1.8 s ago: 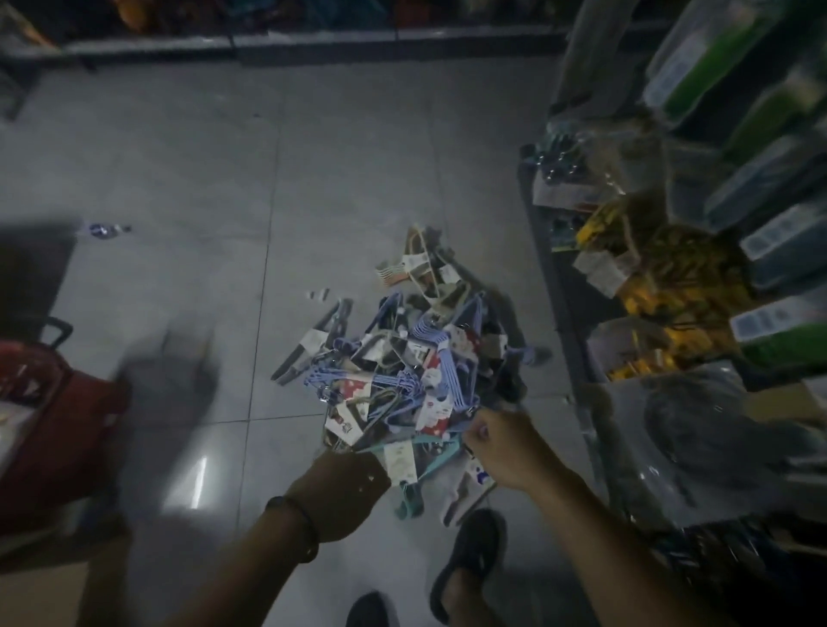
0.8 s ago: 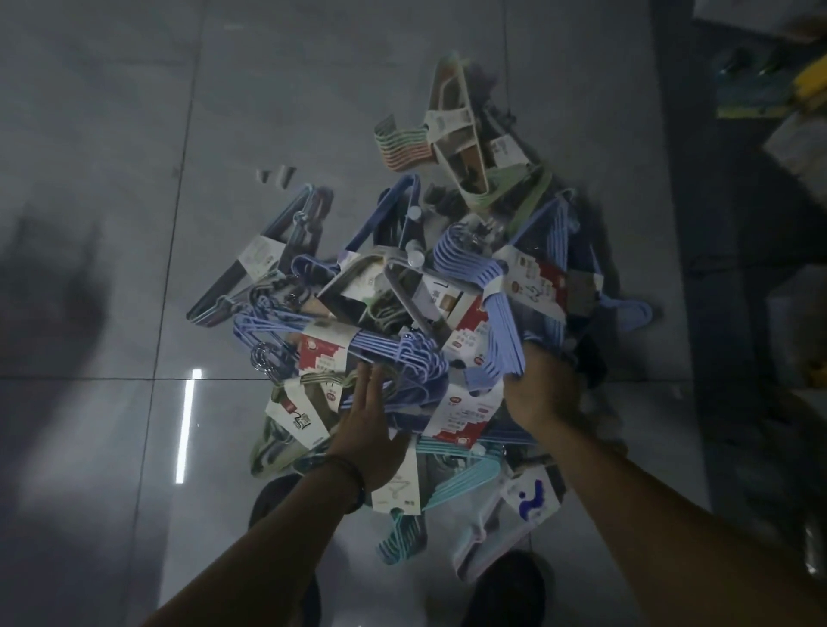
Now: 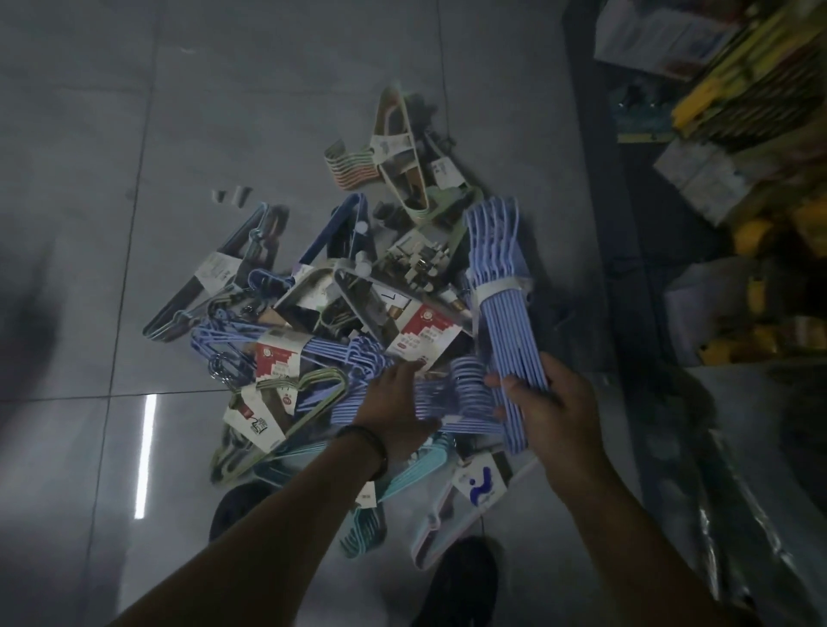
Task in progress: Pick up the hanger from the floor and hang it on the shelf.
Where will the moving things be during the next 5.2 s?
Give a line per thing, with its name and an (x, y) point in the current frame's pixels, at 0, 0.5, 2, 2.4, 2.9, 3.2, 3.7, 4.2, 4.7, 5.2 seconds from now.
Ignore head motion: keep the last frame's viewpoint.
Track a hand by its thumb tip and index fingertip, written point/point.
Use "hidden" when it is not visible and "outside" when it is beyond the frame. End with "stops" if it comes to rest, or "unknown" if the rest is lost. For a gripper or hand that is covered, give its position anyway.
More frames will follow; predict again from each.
blue thin hanger bundle with red-white label: (501, 317) (530, 328) (459, 384) (458, 406) (511, 419) hidden hidden hidden hidden hidden
blue wide hanger bundle with red-white label: (420, 401) (456, 450) (414, 448) (411, 477) (392, 426) (508, 138) hidden hidden hidden hidden
left hand: (437, 419)/(418, 368) (454, 467)/(474, 443) (426, 397)/(426, 398) (437, 404)/(419, 393) unknown
right hand: (508, 380)/(509, 357) (556, 385)/(545, 375) (406, 482)/(435, 433) (443, 465)/(460, 444) (534, 430)/(528, 319) unknown

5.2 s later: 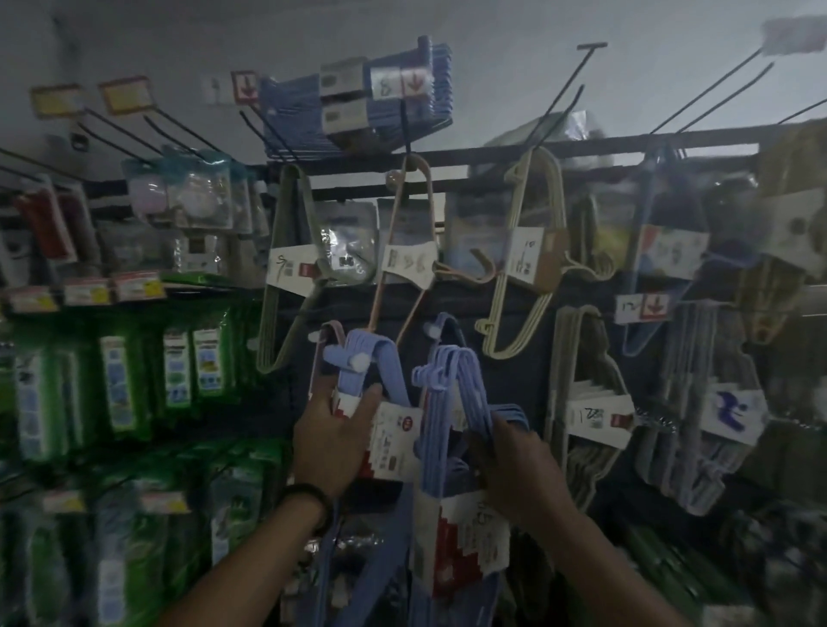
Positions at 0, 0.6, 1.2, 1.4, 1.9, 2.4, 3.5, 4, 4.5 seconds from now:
blue thin hanger bundle with red-white label: (459, 517) (472, 541) (470, 554) (475, 521) (478, 442) (462, 416) (466, 415) hidden hidden
blue wide hanger bundle with red-white label: (372, 465) (379, 456) (335, 463) (333, 460) (361, 464) (397, 442) (461, 481) (466, 443) (457, 426)
left hand: (371, 387)/(361, 384) (349, 385)/(343, 390) (328, 379)/(320, 384) (339, 386)/(330, 376) (368, 386)/(366, 366) (398, 363)/(392, 352) (447, 410)/(441, 416) (447, 378)/(448, 388) (454, 430)/(433, 377)
right hand: (468, 433)/(479, 442) (477, 429)/(479, 443) (485, 456)/(488, 474) (483, 427)/(488, 428) (488, 387)/(495, 373) (454, 344)/(468, 346) (458, 335)/(459, 348) (482, 375)/(484, 368) (473, 376)/(479, 371)

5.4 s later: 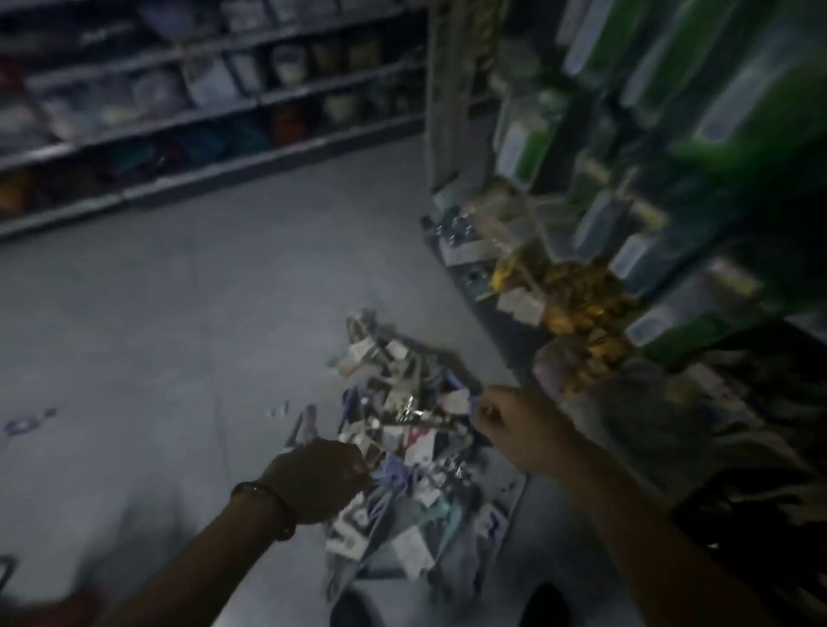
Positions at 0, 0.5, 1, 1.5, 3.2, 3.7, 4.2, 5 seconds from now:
olive green hanger bundle: (351, 530) (351, 530) (351, 530) (324, 545) hidden hidden outside hidden
blue thin hanger bundle with red-white label: (385, 476) (385, 476) (385, 476) (385, 476) hidden hidden (483, 59) outside
left hand: (371, 471)/(369, 462) (350, 518)/(347, 520) (361, 551)/(362, 556) (326, 549)/(332, 544) unknown
right hand: (473, 414)/(496, 427) (381, 481)/(386, 476) (367, 505)/(365, 503) (349, 526)/(366, 533) unknown

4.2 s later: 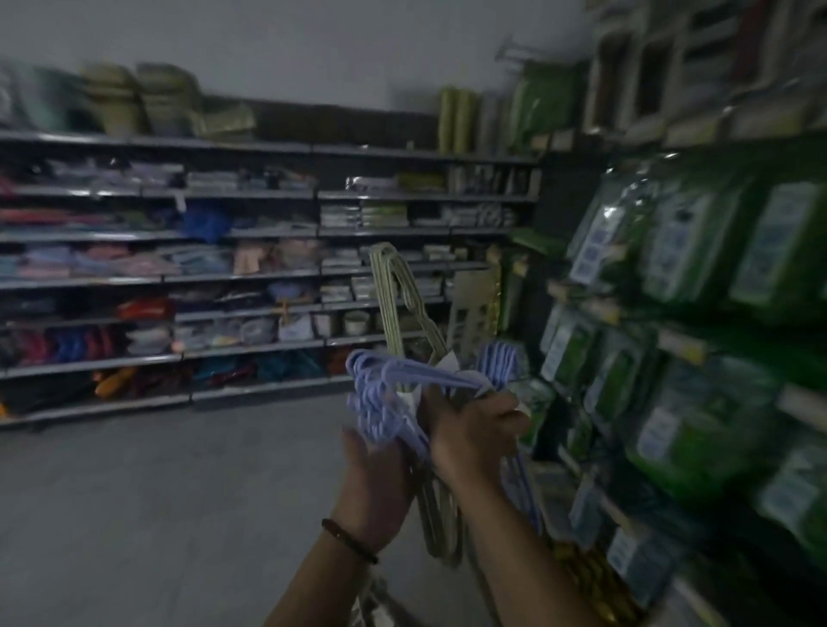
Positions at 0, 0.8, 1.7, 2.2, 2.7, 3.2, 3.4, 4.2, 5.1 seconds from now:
olive green hanger bundle: (420, 375) outside hidden hidden hidden hidden hidden hidden hidden
blue thin hanger bundle with red-white label: (446, 401) outside hidden outside outside outside stops
left hand: (375, 413)/(429, 412) outside unknown
right hand: (433, 386)/(490, 402) outside unknown

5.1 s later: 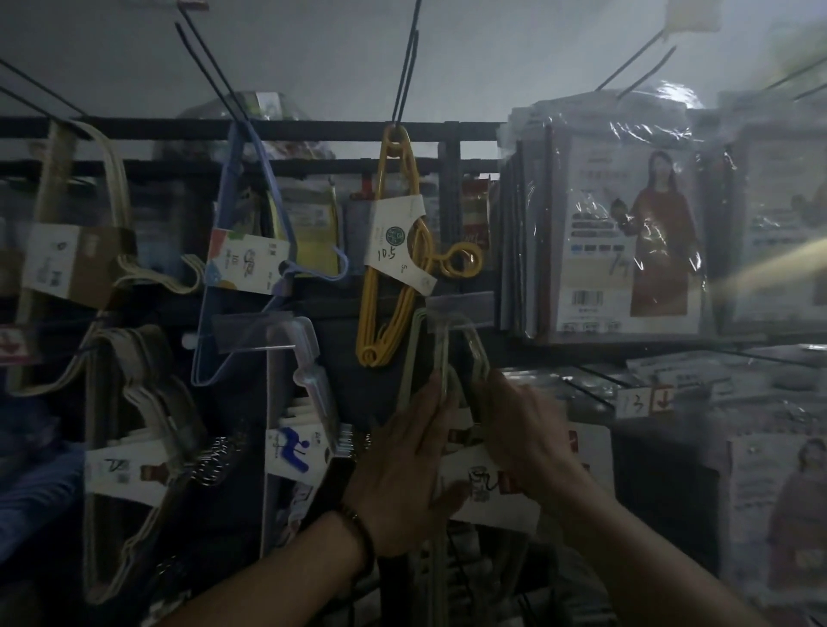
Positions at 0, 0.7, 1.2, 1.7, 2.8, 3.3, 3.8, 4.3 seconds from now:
olive green hanger bundle: (472, 478) (438, 433) (360, 477) hidden hidden hidden hidden hidden
left hand: (473, 476)/(451, 391) (420, 456)/(416, 399) outside unknown
right hand: (478, 386)/(484, 398) (455, 392)/(469, 377) outside unknown

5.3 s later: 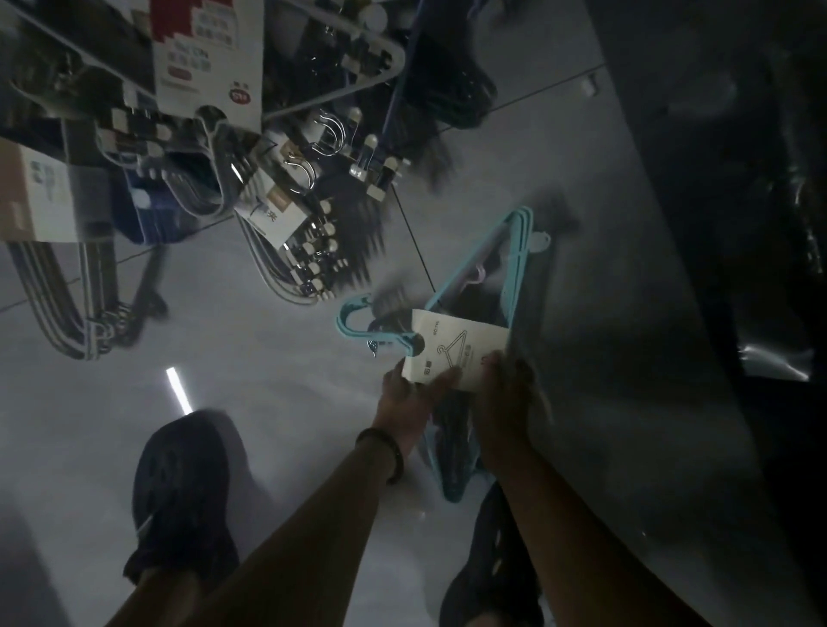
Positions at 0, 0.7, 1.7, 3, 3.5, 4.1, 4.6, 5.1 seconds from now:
pink and white hanger bundle with blue logo: (459, 368) (428, 424) hidden hidden hidden hidden hidden hidden
left hand: (457, 375)/(449, 360) (448, 410)/(423, 373) unknown
right hand: (488, 356)/(492, 359) (471, 393)/(486, 400) unknown

